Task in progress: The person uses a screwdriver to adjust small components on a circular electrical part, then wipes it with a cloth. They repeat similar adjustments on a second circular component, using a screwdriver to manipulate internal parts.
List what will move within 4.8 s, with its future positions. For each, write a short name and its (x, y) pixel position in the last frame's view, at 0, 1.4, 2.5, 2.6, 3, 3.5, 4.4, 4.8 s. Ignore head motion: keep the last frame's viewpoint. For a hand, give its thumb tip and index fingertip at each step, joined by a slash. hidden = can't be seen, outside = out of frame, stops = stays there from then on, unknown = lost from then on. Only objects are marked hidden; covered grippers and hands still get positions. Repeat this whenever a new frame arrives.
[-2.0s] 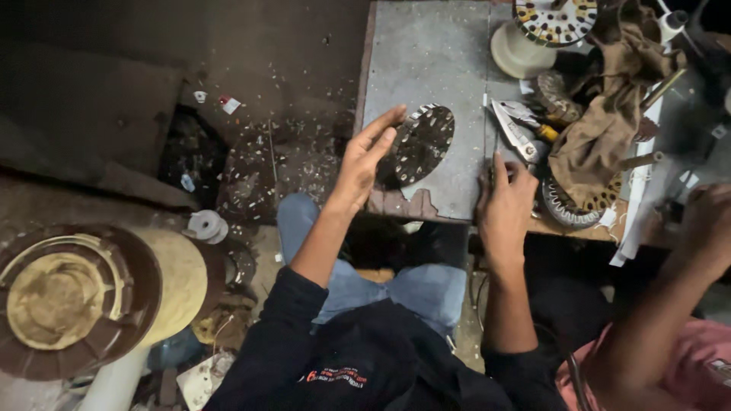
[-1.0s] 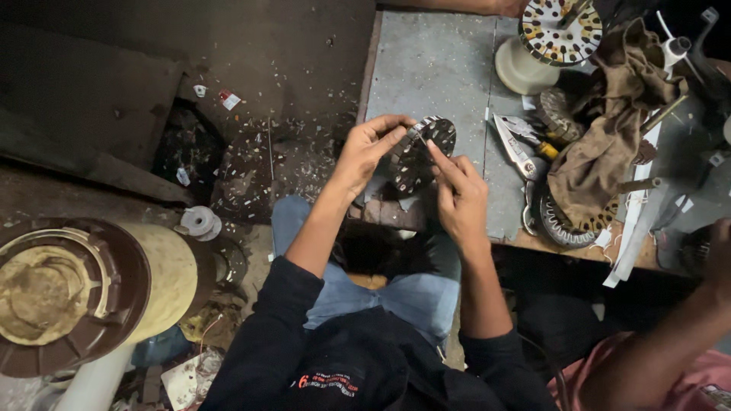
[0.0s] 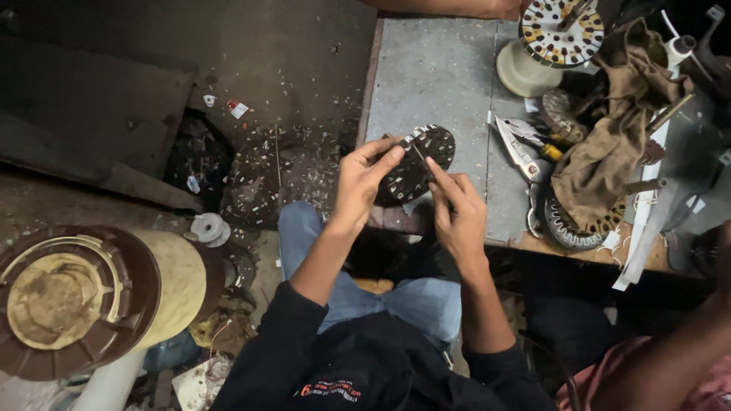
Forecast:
green-handled screwdriver: (434, 171) (440, 162) (425, 154) (418, 148) (425, 169) (432, 164) (451, 151) (447, 163)
left hand: (399, 151)/(405, 141) (396, 157)/(399, 141) (380, 163)/(385, 147) (379, 162)/(384, 147) (389, 153)/(393, 130) (400, 143)/(415, 127) (401, 150)/(409, 132) (404, 153)/(411, 140)
right hand: (431, 188)/(429, 161) (446, 190)/(426, 155) (433, 180)/(408, 150) (431, 171)/(404, 144) (431, 185)/(416, 158) (431, 182)/(428, 152) (462, 169)/(436, 142) (453, 185)/(437, 153)

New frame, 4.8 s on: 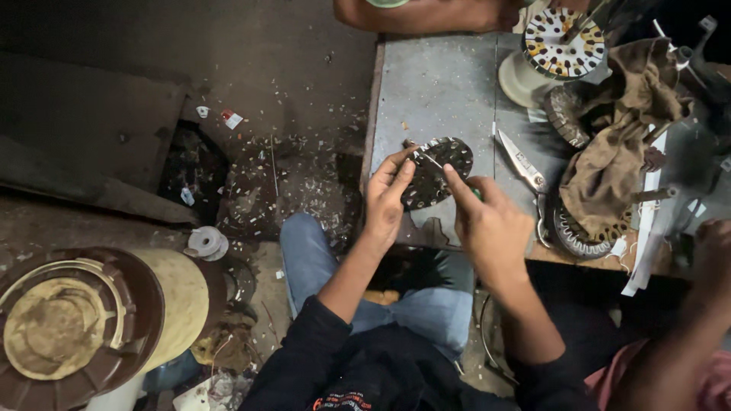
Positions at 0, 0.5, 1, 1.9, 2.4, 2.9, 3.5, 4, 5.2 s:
green-handled screwdriver: (456, 176) (440, 183) (456, 164) (448, 162) (440, 159) (450, 176) (423, 180) (426, 176) (447, 180)
left hand: (410, 165)/(417, 152) (408, 163)/(414, 148) (403, 167)/(409, 153) (392, 167)/(400, 151) (387, 165)/(395, 150) (390, 162)/(399, 144) (400, 165)/(406, 149) (405, 168)/(410, 149) (407, 155)/(414, 133)
right hand: (462, 198)/(446, 166) (438, 214)/(435, 170) (473, 185)/(443, 162) (460, 174)/(433, 157) (460, 177)/(433, 158) (447, 187)/(445, 167) (412, 212)/(428, 163) (409, 208)/(430, 163) (444, 193)/(445, 163)

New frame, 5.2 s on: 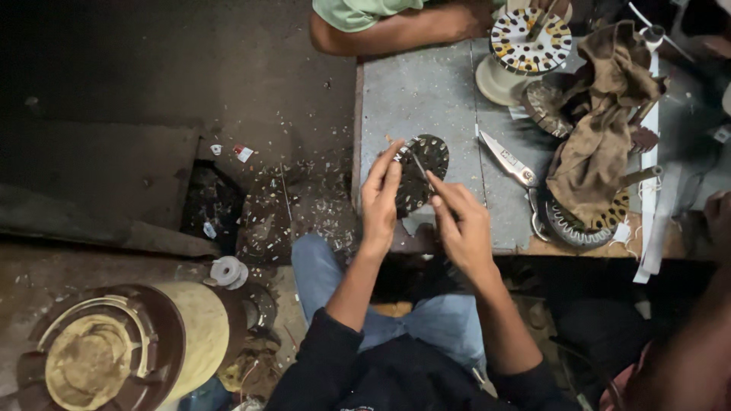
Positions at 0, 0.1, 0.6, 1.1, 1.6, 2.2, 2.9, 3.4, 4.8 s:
green-handled screwdriver: (434, 186) (437, 179) (434, 176) (429, 167) (420, 177) (419, 159) (431, 171) (427, 174) (418, 179)
left hand: (394, 166)/(399, 145) (397, 162)/(403, 143) (390, 169)/(397, 152) (383, 174)/(389, 159) (374, 177)/(382, 160) (372, 176)/(381, 160) (388, 151)/(404, 139) (381, 157)/(400, 144) (381, 169)/(396, 152)
right hand: (433, 199)/(430, 170) (436, 193)/(433, 166) (444, 198)/(425, 169) (444, 184)/(423, 163) (426, 186)/(412, 167) (433, 176)/(407, 160) (432, 186)/(428, 159) (428, 194)/(421, 165) (426, 206)/(410, 167)

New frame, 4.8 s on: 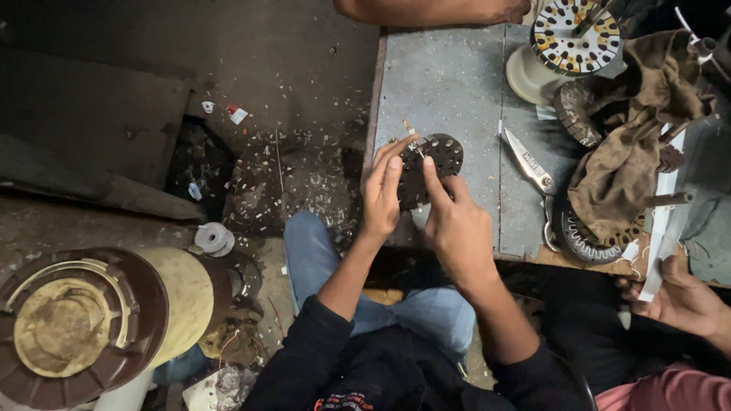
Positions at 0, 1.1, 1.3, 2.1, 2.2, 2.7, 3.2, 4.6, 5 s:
green-handled screwdriver: (433, 172) (434, 176) (434, 178) (456, 154) (453, 150) (441, 156) (439, 153) (442, 161) (447, 173)
left hand: (395, 157)/(412, 139) (393, 154)/(410, 140) (394, 154)/(410, 140) (397, 156)/(407, 141) (405, 160)/(406, 142) (399, 159)/(399, 145) (393, 154)/(397, 139) (400, 151)/(401, 132) (402, 155)/(407, 134)
right hand: (437, 201)/(427, 159) (432, 194)/(429, 165) (429, 201)/(430, 167) (475, 173)/(444, 155) (476, 169)/(443, 153) (459, 178)/(432, 159) (450, 165)/(427, 148) (444, 171)/(435, 151) (446, 185)/(442, 161)

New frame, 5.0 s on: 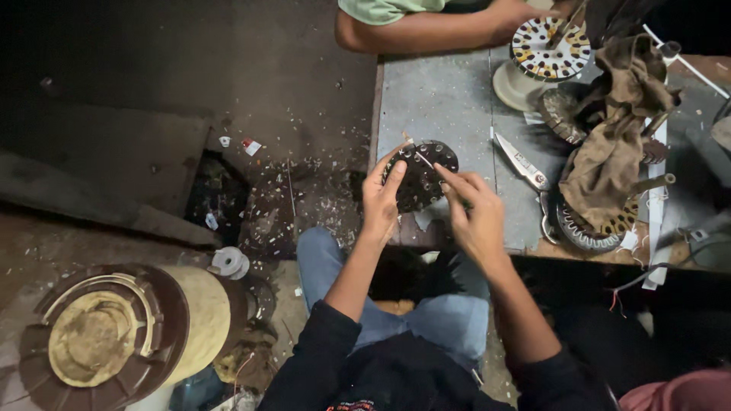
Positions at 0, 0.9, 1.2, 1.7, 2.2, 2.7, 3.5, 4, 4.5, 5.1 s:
dark round slotted stator: (421, 176) (424, 176) (423, 174) (430, 177) (431, 179) (431, 179) (430, 178) (432, 176) (434, 174) (440, 174)
green-handled screwdriver: (444, 176) (438, 189) (446, 195) (456, 185) (444, 171) (443, 170) (443, 166) (452, 165) (444, 182) (451, 175)
left hand: (403, 164)/(407, 146) (413, 154)/(416, 139) (415, 151)/(415, 144) (405, 164)/(407, 152) (404, 166)/(410, 156) (405, 169)/(409, 157) (405, 170)/(407, 157) (407, 166)/(409, 152) (409, 155)/(415, 141) (416, 156)/(427, 142)
right hand: (445, 187)/(439, 165) (437, 207)/(435, 179) (443, 208)/(443, 183) (455, 200)/(452, 176) (466, 195)/(433, 162) (455, 188)/(430, 160) (465, 193)/(434, 166) (468, 185)/(441, 164) (448, 196)/(442, 170) (452, 186)/(448, 162)

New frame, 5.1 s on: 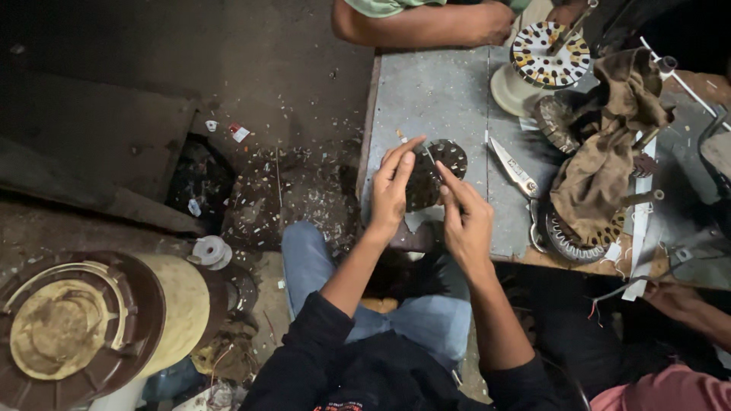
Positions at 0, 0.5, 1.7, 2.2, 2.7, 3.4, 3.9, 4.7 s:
green-handled screwdriver: (443, 177) (438, 177) (435, 185) (439, 182) (434, 185) (459, 174) (446, 164) (454, 182)
left hand: (409, 155)/(420, 141) (408, 159)/(419, 147) (407, 165)/(414, 153) (415, 168)/(421, 153) (415, 172)/(419, 155) (405, 171)/(410, 156) (393, 171)/(402, 159) (411, 151)/(420, 140)
right hand: (443, 188)/(441, 164) (440, 194)/(434, 164) (434, 198)/(434, 174) (444, 209)/(437, 173) (429, 213)/(436, 174) (468, 187)/(443, 170) (467, 182)/(431, 163) (451, 196)/(452, 169)

